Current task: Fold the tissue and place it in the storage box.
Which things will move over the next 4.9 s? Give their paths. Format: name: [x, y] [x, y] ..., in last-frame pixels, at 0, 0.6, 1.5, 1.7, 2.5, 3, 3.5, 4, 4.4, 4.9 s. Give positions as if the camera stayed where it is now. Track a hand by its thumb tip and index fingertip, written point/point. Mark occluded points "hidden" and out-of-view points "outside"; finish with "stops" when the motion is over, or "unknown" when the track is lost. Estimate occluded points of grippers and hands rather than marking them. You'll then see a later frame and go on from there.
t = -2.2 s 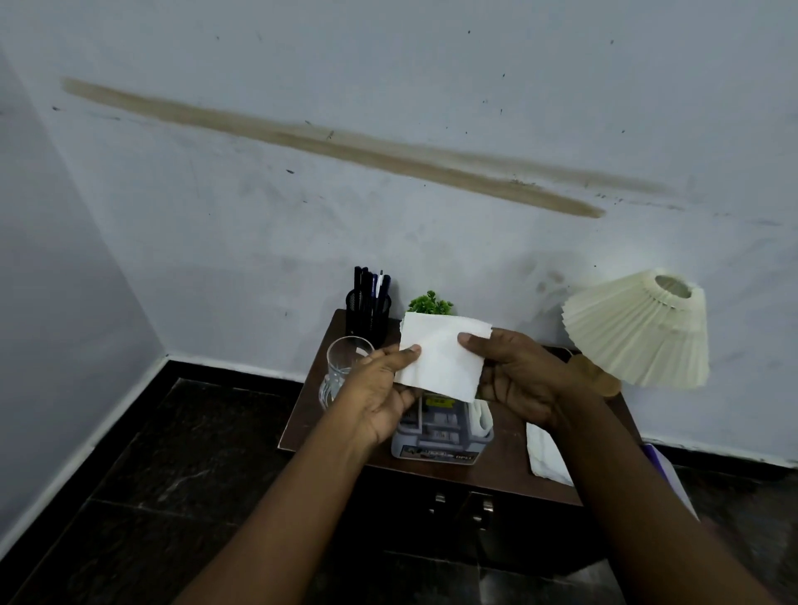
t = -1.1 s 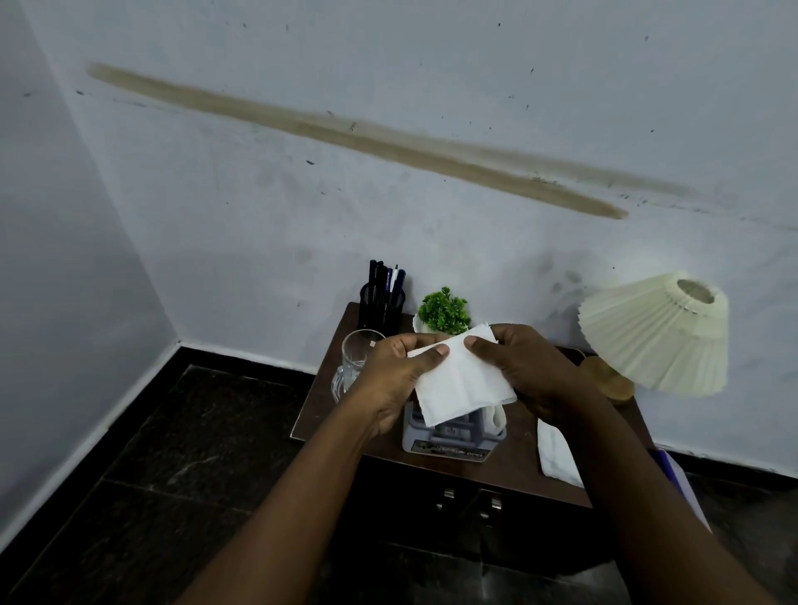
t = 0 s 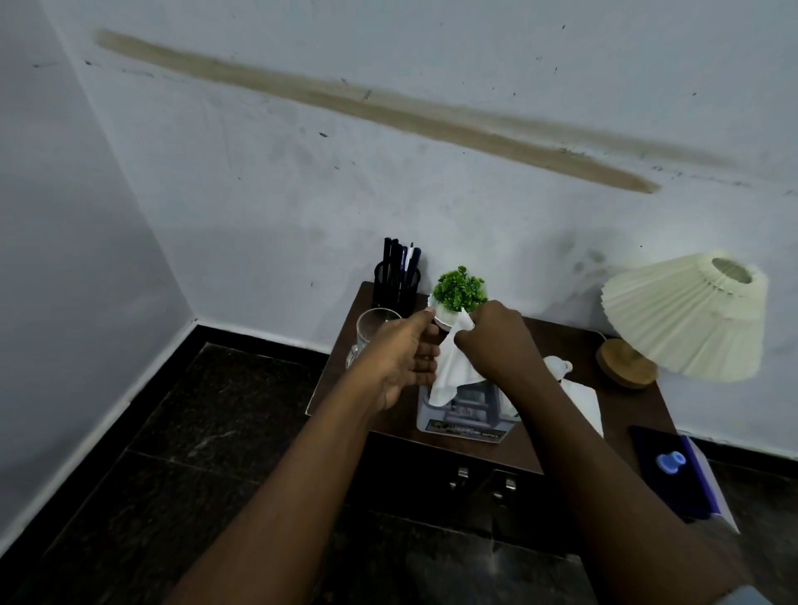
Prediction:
white paper tissue: [451, 362] [454, 360] [455, 366] [452, 363] [458, 372] [456, 369] [466, 369] [477, 369] stops
white paper tissue: [582, 405] [582, 405] [582, 405] [582, 405] [582, 405] [582, 405] [582, 405] [701, 433] [771, 375] [751, 347]
left hand: [435, 310]/[443, 337] [445, 308]/[455, 341] [441, 293]/[450, 329] [441, 297]/[453, 327] [438, 353]/[429, 346] [434, 364]/[428, 354] [482, 338]/[475, 319] [571, 383]/[573, 361] [565, 352]/[566, 339] [551, 333]/[562, 334]
right hand: [466, 337]/[478, 340] [459, 339]/[467, 343] [454, 342]/[467, 352] [440, 360]/[444, 368] [467, 352]/[459, 367] [472, 352]/[456, 359] [592, 383]/[593, 390] [584, 415]/[600, 386] [594, 345]/[596, 319] [592, 327]/[595, 314]

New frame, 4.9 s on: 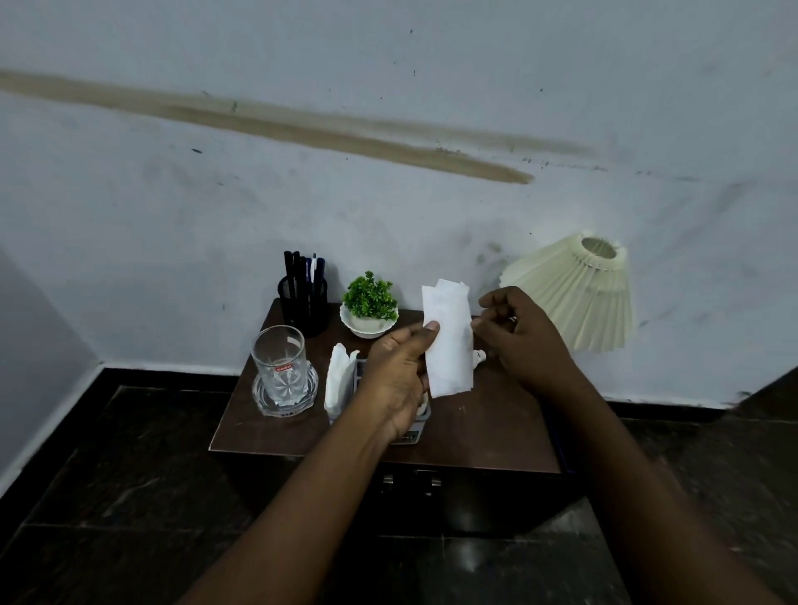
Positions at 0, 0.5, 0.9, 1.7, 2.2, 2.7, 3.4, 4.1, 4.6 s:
white paper tissue: [448, 338] [457, 333] [449, 338] [453, 330] [467, 339] [445, 327] [434, 319] [369, 368] [375, 368]
left hand: [439, 329]/[449, 328] [430, 322]/[446, 325] [407, 316]/[417, 317] [416, 337]/[413, 321] [407, 322]/[424, 328] [417, 334]/[414, 313] [385, 344]/[381, 300] [364, 376]/[362, 319] [372, 388]/[381, 331]
right hand: [476, 318]/[477, 305] [471, 322]/[466, 323] [466, 317]/[457, 317] [472, 328]/[465, 314] [488, 328]/[492, 326] [506, 280]/[444, 316] [463, 305]/[455, 295] [379, 343]/[369, 343] [386, 344]/[387, 352]

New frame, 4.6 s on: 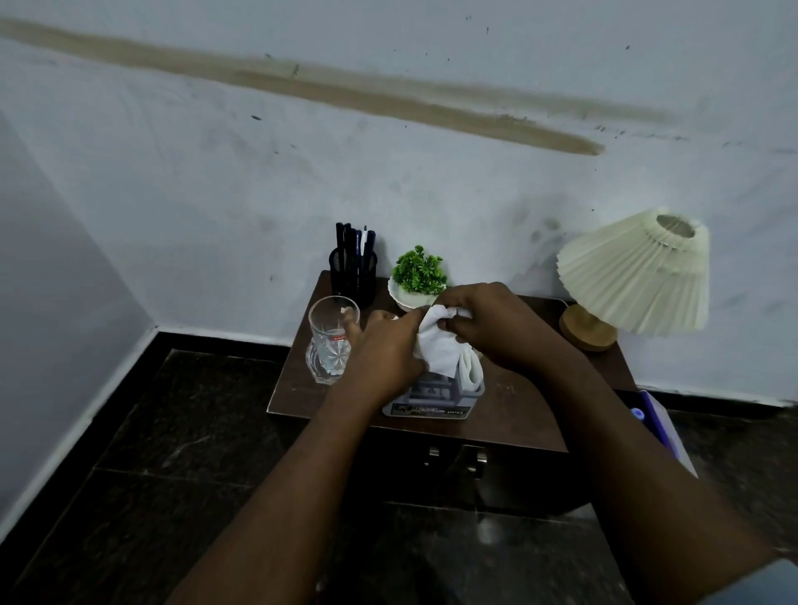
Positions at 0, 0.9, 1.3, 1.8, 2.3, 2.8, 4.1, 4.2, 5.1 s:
white paper tissue: [440, 341] [436, 349] [430, 338] [427, 339] [424, 350] [423, 341] [436, 342] stops
brown tape roll: [497, 341] [497, 341] [497, 341] [497, 341] [497, 341] [497, 341] [497, 341] [489, 339] [539, 398]
left hand: [426, 362]/[437, 305] [428, 352]/[420, 272] [445, 398]/[453, 385] [449, 395]/[447, 350] [456, 394]/[455, 382] [444, 397]/[443, 395] [428, 344]/[406, 309] [437, 359]/[407, 315] [431, 370]/[397, 314]
right hand: [447, 318]/[447, 326] [445, 328]/[444, 337] [442, 319]/[444, 330] [435, 333]/[437, 330] [432, 342]/[422, 341] [433, 330]/[433, 331] [512, 351]/[514, 349] [493, 361]/[488, 342] [552, 362]/[552, 353]

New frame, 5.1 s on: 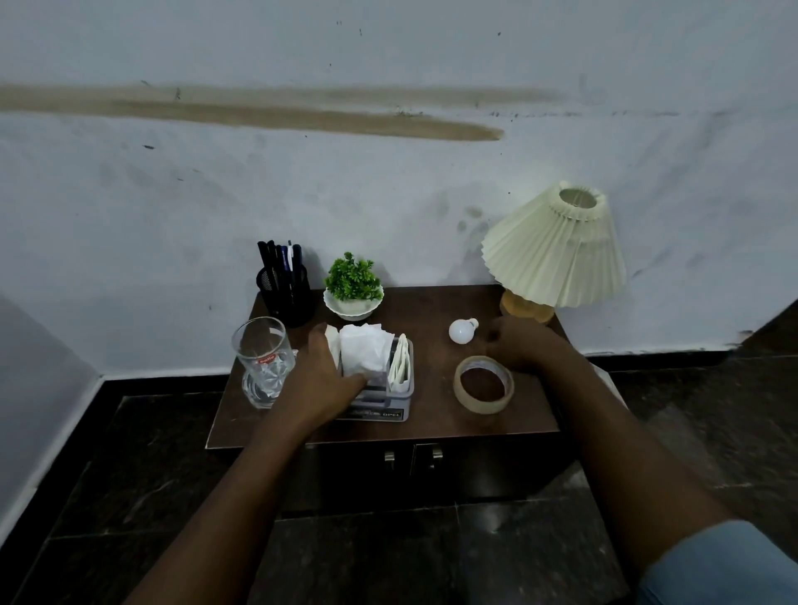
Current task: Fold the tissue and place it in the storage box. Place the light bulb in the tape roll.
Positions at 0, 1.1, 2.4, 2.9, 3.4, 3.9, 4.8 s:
grey plastic storage box: [377, 388] [387, 388] [437, 297] stops
white light bulb: [463, 331] [486, 381] [358, 371] stops
brown tape roll: [483, 384] [483, 384] [483, 384] [483, 384] [485, 387] [461, 380] [363, 378]
purple ink pad with white lid: [607, 385] [607, 385] [607, 385] [607, 385] [607, 385] [571, 405] [463, 394]
small blue stamp: [573, 390] [573, 390] [573, 390] [573, 390] [573, 390] [563, 390] [467, 368]
left hand: [367, 376]/[328, 325] [379, 386]/[338, 318] [414, 332]/[420, 293] [422, 326]/[422, 292] [479, 369]/[446, 358] [479, 394]/[440, 331] [442, 406]/[424, 341]
right hand: [490, 348]/[492, 338] [477, 383]/[482, 372] [458, 313]/[461, 285] [456, 311]/[458, 274] [540, 341]/[538, 345] [569, 390]/[564, 386] [467, 372]/[462, 367]

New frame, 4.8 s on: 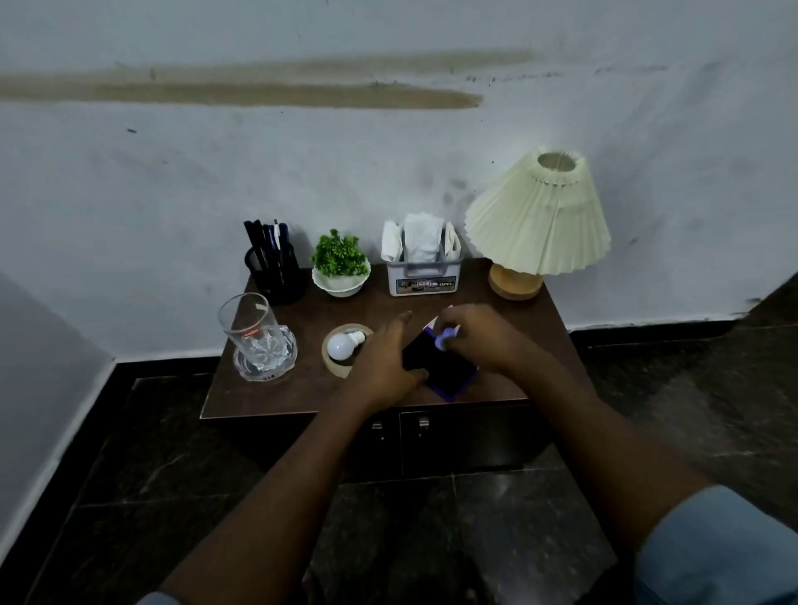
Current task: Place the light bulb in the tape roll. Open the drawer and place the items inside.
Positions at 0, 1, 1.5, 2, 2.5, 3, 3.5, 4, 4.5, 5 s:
purple ink pad with white lid: [440, 362] [443, 343] [448, 351] [438, 345] [436, 346] [441, 344] [449, 345] stops
small blue stamp: [445, 337] [473, 290] [463, 325] [468, 323] [451, 343] [460, 343] stops
dark cabinet door with metal handle: [364, 447] [364, 447] [364, 447] [364, 447] [364, 447] [364, 447] [364, 447] [364, 447] [364, 447] [333, 473]
left hand: [423, 374]/[405, 312] [467, 383]/[399, 296] [452, 403]/[438, 333] [474, 396]/[443, 341] [443, 375]/[410, 331] [442, 358]/[430, 340] [435, 358]/[423, 338] [255, 356]/[245, 319] [300, 377]/[300, 355] [324, 460]/[340, 412]
right hand: [447, 341]/[442, 337] [481, 272]/[467, 291] [458, 307]/[467, 323] [468, 329]/[466, 322] [454, 343]/[447, 337] [473, 363]/[479, 338] [478, 353]/[474, 306] [312, 344]/[313, 308] [355, 352]/[360, 354] [369, 458]/[371, 448]

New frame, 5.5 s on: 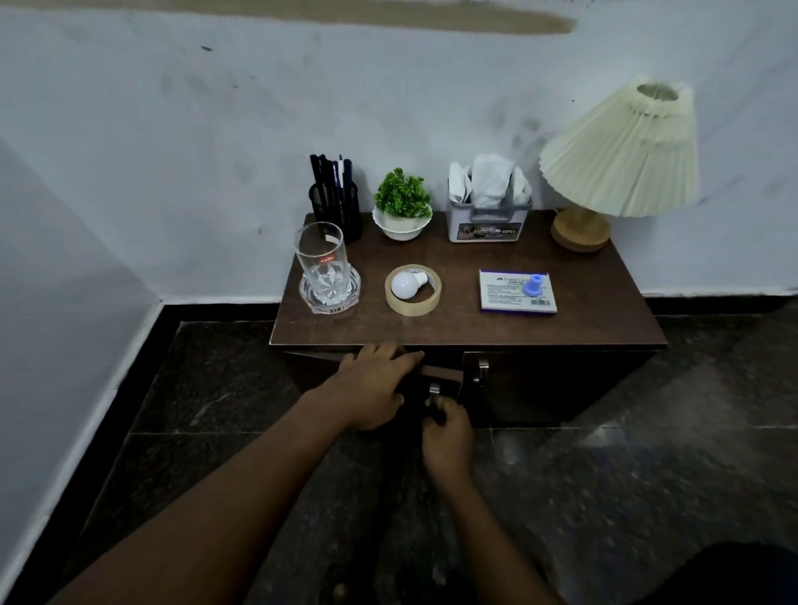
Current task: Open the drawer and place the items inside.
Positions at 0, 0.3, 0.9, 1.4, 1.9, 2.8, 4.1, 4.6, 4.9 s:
dark cabinet door with metal handle: [383, 405] [376, 423] [333, 420] [305, 437] [272, 446] [276, 406] stops
left hand: [401, 395]/[421, 346] [415, 397]/[420, 374] [386, 397]/[379, 411] [315, 399]/[284, 408] [289, 398]/[280, 395] [292, 305]/[278, 317] [390, 281]/[319, 200] [472, 355]/[485, 347] [527, 356]/[552, 349]
right hand: [426, 425]/[423, 406] [433, 449]/[425, 432] [360, 428]/[380, 432] [303, 456]/[326, 467] [246, 465]/[292, 410] [303, 377]/[328, 335] [372, 315]/[383, 281] [461, 373]/[471, 372] [501, 397]/[487, 407]

